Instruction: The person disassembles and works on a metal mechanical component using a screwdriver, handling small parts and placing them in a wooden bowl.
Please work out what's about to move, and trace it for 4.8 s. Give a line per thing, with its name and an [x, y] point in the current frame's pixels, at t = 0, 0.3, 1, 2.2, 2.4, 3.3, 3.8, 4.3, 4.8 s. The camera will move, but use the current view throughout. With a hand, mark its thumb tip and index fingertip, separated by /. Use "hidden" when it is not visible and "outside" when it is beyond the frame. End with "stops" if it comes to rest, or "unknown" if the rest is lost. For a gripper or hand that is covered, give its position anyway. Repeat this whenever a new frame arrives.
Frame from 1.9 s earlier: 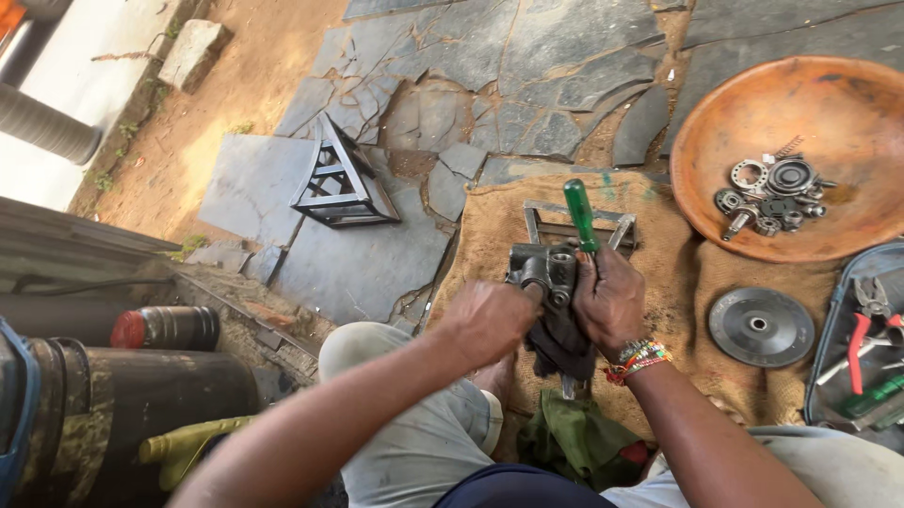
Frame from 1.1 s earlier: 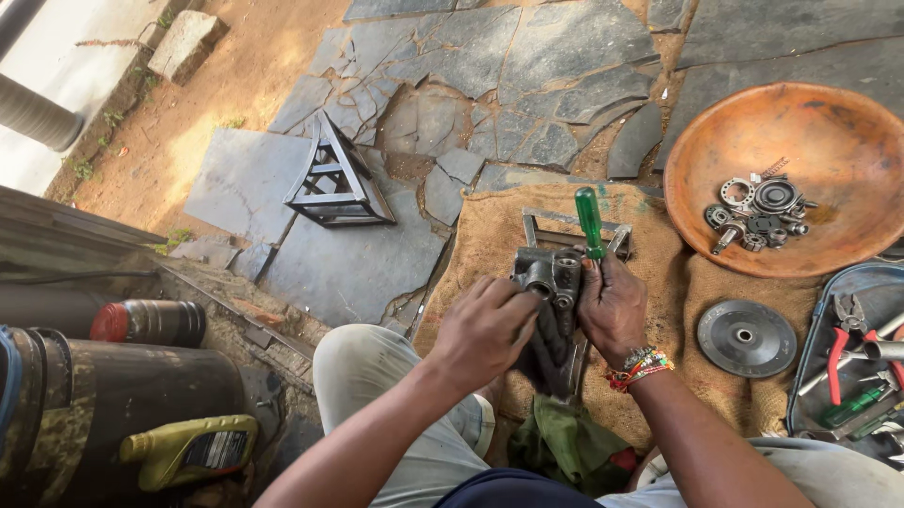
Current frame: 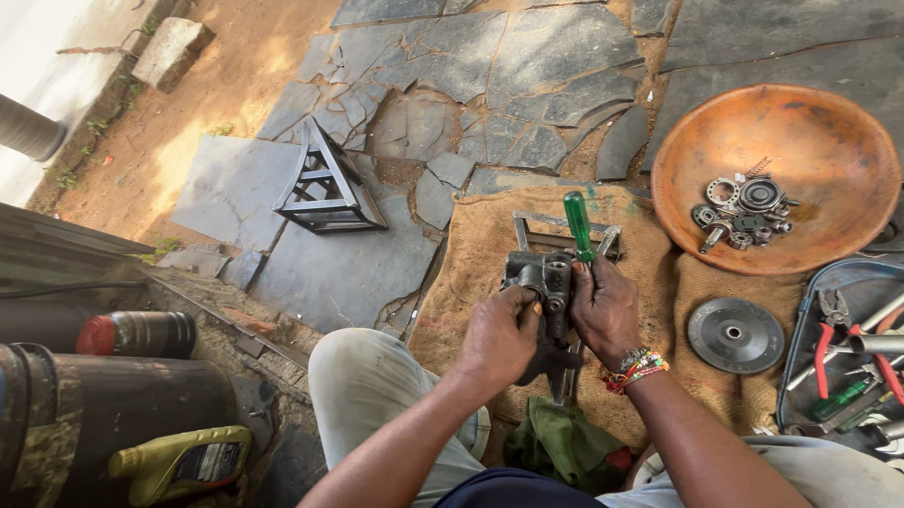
green-handled screwdriver: [583, 253] [587, 253] [644, 278] [649, 307] [641, 280] [619, 245] [666, 287] [581, 368] [583, 423]
dark metal pump housing: [538, 279] [536, 281] [501, 296] [494, 283] [509, 286] [488, 298] [448, 303] stops
black rag: [548, 356] [557, 352] [598, 335] [599, 370] [576, 359] [569, 361] [578, 361] [541, 407] [519, 439]
left hand: [534, 304]/[536, 304] [529, 306]/[535, 305] [592, 336]/[597, 321] [538, 310]/[503, 231] [540, 301]/[505, 232] [501, 269]/[522, 266] [488, 281]/[483, 268] [555, 387]/[578, 376] [540, 473]/[562, 420]
right hand: [577, 264]/[577, 259] [579, 262]/[579, 257] [633, 293]/[605, 291] [631, 327]/[621, 314] [613, 288]/[598, 286] [586, 271]/[579, 269] [629, 307]/[612, 295] [555, 373]/[541, 343] [541, 435]/[543, 369]

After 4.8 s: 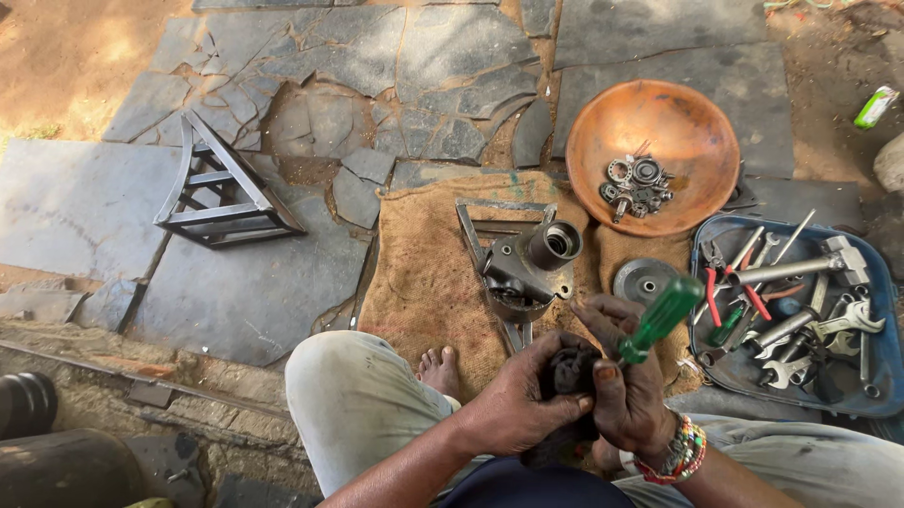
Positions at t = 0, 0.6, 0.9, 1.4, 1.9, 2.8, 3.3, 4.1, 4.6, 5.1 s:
green-handled screwdriver: [634, 347] [638, 364] [606, 352] [612, 331] [586, 305] [568, 290] [563, 276] [569, 289] [574, 311] [577, 300]
dark metal pump housing: [530, 265] [530, 265] [530, 265] [548, 239] [540, 239] [540, 243] [541, 244] [544, 248] [543, 259] [539, 259]
black rag: [568, 381] [532, 365] [497, 314] [484, 300] [491, 306] [491, 318] [491, 321] [493, 326] [493, 332] [491, 336]
left hand: [589, 406]/[594, 357] [550, 395]/[559, 364] [519, 300]/[518, 278] [512, 275]/[515, 240] [535, 309]/[526, 247] [531, 307]/[525, 248] [535, 308]/[528, 247] [539, 312]/[530, 257] [540, 315]/[528, 264] [539, 314]/[530, 253]
right hand: [600, 367]/[581, 312] [705, 375]/[666, 353] [636, 387]/[623, 348] [625, 365]/[614, 328] [610, 346]/[591, 303] [588, 334]/[578, 300] [580, 325]/[572, 295] [580, 333]/[571, 298] [587, 346]/[576, 308] [598, 342]/[575, 302]

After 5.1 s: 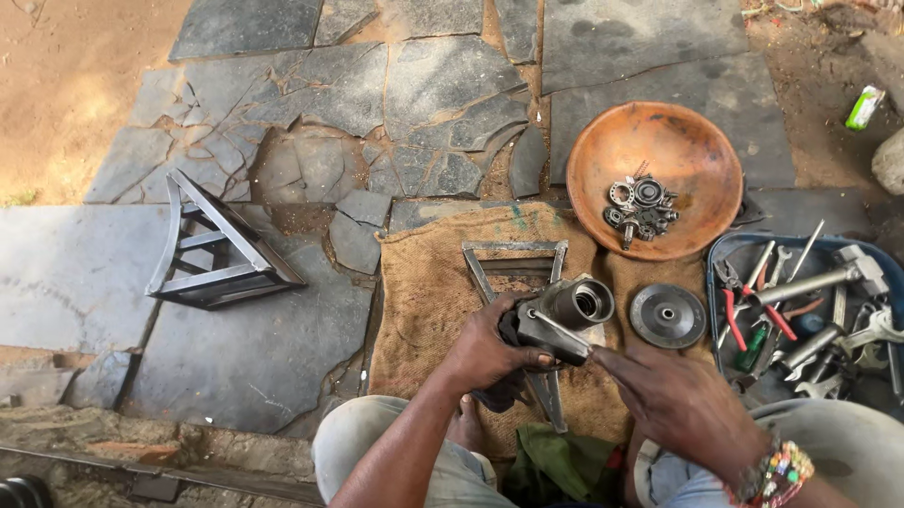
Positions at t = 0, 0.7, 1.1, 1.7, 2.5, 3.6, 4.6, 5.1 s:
green-handled screwdriver: [588, 346] [585, 353] [588, 364] [587, 361] [581, 335] [572, 343] [568, 353] [583, 351]
right hand: [613, 388]/[586, 347] [610, 394]/[589, 358] [605, 396]/[589, 356] [609, 399]/[591, 358] [602, 379]/[585, 339] [594, 377]/[578, 339] [585, 391]/[570, 345] [605, 393]/[589, 351]

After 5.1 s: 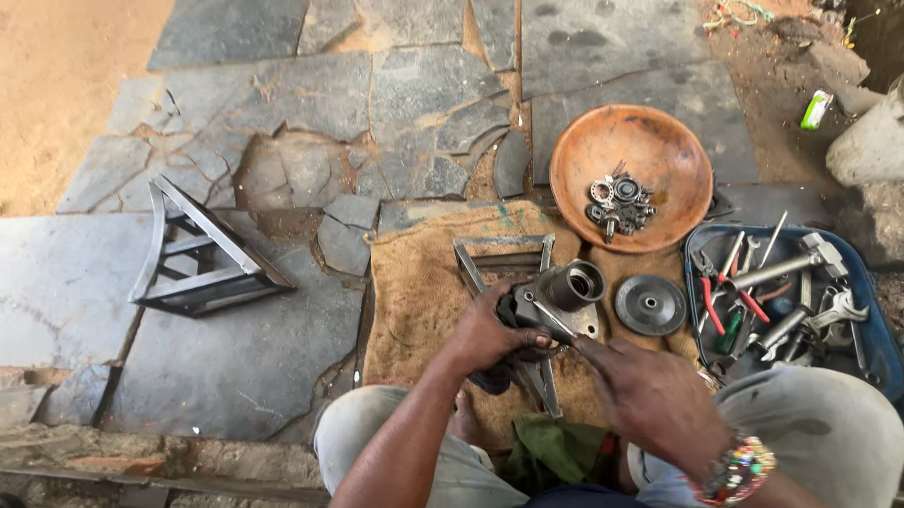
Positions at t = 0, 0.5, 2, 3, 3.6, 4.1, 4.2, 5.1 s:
right hand: [597, 376]/[580, 337] [602, 371]/[576, 334] [583, 380]/[564, 343] [585, 380]/[568, 342] [592, 381]/[575, 341] [596, 374]/[568, 327] [594, 366]/[568, 324] [581, 365]/[563, 324]

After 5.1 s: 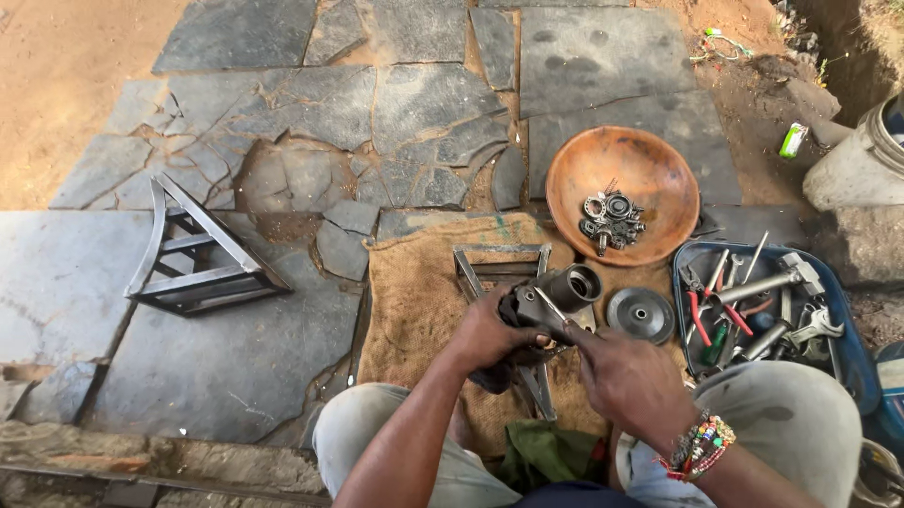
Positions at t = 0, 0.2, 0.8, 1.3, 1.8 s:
green-handled screwdriver: [566, 323] [553, 328] [550, 287] [584, 239] [575, 240]
dark metal pump housing: [554, 303] [557, 300] [538, 308] [547, 277] [558, 269]
black rag: [493, 374] [480, 355] [473, 278] [490, 319] [497, 304]
left hand: [544, 339]/[524, 289] [518, 312]/[493, 269] [500, 271]/[492, 266] [528, 313]/[498, 275] [535, 310]/[512, 279]
right hand: [580, 354]/[562, 317] [571, 364]/[553, 327] [568, 288]/[574, 260] [603, 222]/[611, 202] [592, 217]/[602, 201]

